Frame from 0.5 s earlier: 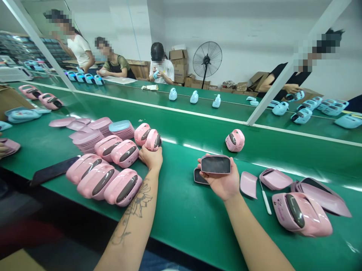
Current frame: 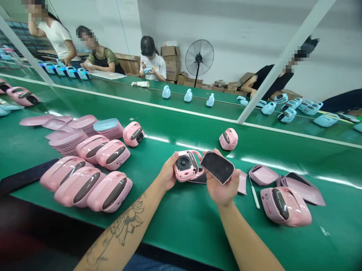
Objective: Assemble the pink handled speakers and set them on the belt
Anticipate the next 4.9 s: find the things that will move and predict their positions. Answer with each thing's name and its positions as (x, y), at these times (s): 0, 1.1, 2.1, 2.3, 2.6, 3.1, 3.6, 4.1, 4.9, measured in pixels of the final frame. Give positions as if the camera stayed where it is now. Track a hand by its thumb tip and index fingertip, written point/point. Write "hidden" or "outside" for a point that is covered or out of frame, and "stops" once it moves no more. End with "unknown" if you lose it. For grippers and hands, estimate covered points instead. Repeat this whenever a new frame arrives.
pink cover with black lining: (217, 166) (195, 170) (195, 168) (194, 169) stops
left hand: (179, 150)/(189, 155) (192, 167)/(190, 156) (193, 169)/(188, 152) (193, 168)/(189, 153) (192, 170)/(188, 153) (193, 171)/(187, 153) (193, 172)/(187, 152) (194, 173)/(188, 153) (194, 169)/(188, 156)
right hand: (239, 166)/(217, 151) (187, 184)/(196, 155) (186, 183)/(197, 156) (185, 184)/(196, 156) (187, 183)/(196, 156) (188, 183)/(196, 157) (189, 184)/(196, 158) (189, 185)/(196, 159) (187, 189)/(195, 157)

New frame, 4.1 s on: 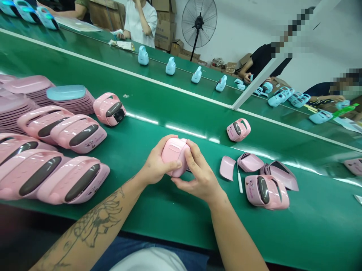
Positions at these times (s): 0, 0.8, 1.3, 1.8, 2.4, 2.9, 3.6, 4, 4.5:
pink handled speaker: (175, 156) (175, 156) (175, 156) (174, 157) (163, 203) (152, 202) (152, 209) (148, 210) (156, 207)
pink cover with black lining: (183, 160) (184, 159) (183, 160) (177, 165) (160, 225) (147, 224) hidden hidden (152, 223)
left hand: (184, 162)/(178, 139) (183, 158)/(178, 142) (188, 163)/(178, 139) (166, 177)/(159, 139) (160, 223)/(161, 181) (120, 182)/(150, 178) (122, 226)/(148, 185) (94, 198)/(147, 175) (130, 198)/(138, 178)
right hand: (176, 174)/(187, 147) (173, 178)/(186, 144) (176, 176)/(184, 149) (201, 160)/(177, 152) (180, 215)/(176, 191) (155, 230)/(171, 185) (183, 223)/(165, 186) unknown

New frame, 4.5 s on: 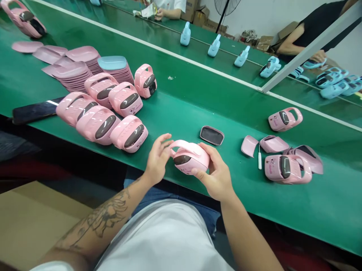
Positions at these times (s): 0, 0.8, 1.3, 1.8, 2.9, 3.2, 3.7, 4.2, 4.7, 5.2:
pink handled speaker: (191, 157) (188, 166) (189, 166) (212, 174) (200, 168) (203, 169) (201, 159) (200, 162) (199, 153) (193, 155)
left hand: (173, 145)/(173, 136) (193, 182)/(189, 159) (187, 182)/(189, 153) (197, 185)/(199, 155) (202, 190)/(203, 153) (206, 191)/(207, 157) (199, 165)/(198, 144) (194, 141)/(203, 150) (178, 126)/(191, 134) (170, 136)/(182, 135)
right hand: (190, 168)/(198, 145) (188, 176)/(186, 156) (196, 181)/(196, 153) (215, 184)/(217, 166) (201, 177)/(197, 154) (204, 181)/(201, 162) (199, 169)/(206, 148) (194, 171)/(201, 151) (197, 165)/(219, 141) (186, 167)/(204, 147)

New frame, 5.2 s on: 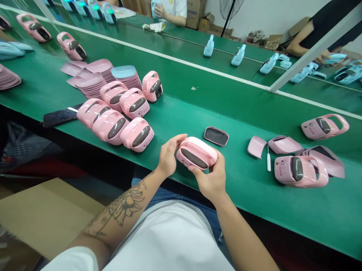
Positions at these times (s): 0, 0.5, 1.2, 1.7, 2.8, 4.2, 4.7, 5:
pink handled speaker: (196, 154) (197, 150) (197, 149) (186, 158) (186, 157) (187, 147) (192, 151) (187, 159)
left hand: (174, 136)/(185, 136) (170, 129)/(192, 139) (194, 166)/(187, 136) (187, 174)/(177, 142) (172, 150)/(183, 143) (178, 137)/(185, 137) unknown
right hand: (189, 166)/(207, 148) (190, 162)/(212, 140) (211, 158)/(226, 139) (193, 164)/(199, 145) (183, 168)/(188, 144) (184, 165)/(199, 140) (189, 170)/(202, 143) (189, 178)/(197, 152)

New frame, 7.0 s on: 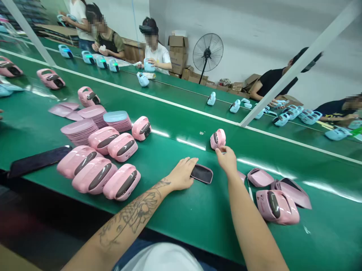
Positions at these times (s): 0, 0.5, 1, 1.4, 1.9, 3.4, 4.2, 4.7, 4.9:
pink handled speaker: (141, 129) (141, 129) (141, 129) (141, 129) hidden (174, 189) (180, 203) (178, 211) (179, 212)
pink cover with black lining: (201, 173) (202, 174) (207, 169) (215, 160) (224, 165) (209, 191) (195, 204) (193, 213) (192, 214)
left hand: (191, 179)/(198, 161) (192, 178)/(196, 164) (194, 173)/(197, 158) (199, 158)/(202, 154) (171, 129)/(167, 123) (172, 182)/(175, 176) (182, 195)/(181, 186) (190, 213)/(182, 189) (190, 215)/(181, 189)
right hand: (215, 149)/(218, 147) (208, 168)/(204, 170) (212, 165)/(210, 168) (227, 162)/(215, 158) (234, 163)/(218, 157) (223, 194)/(206, 178) (183, 233)/(195, 187) (183, 238)/(194, 196) (183, 239)/(195, 199)

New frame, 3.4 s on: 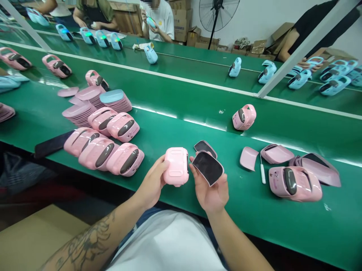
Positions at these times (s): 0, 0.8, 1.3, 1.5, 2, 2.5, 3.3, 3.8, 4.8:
pink handled speaker: (176, 166) (181, 179) (180, 186) (180, 187) (180, 188) (180, 188) (185, 183) (185, 185) (180, 194)
pink cover with black lining: (208, 167) (192, 180) (188, 190) (187, 191) (188, 193) (188, 192) (191, 187) (192, 188) (186, 201)
left hand: (170, 159)/(175, 154) (179, 172)/(181, 163) (187, 188)/(182, 166) (187, 190)/(181, 166) (191, 197)/(181, 166) (191, 194)/(181, 166) (193, 183)/(189, 171) (197, 183)/(191, 173) (192, 202)/(183, 174)
right hand: (226, 170)/(208, 155) (182, 205)/(194, 163) (181, 210)/(191, 172) (181, 210)/(191, 175) (182, 210)/(190, 178) (182, 210)/(190, 178) (184, 211)/(192, 170) (185, 210)/(195, 171) (179, 216)/(189, 185)

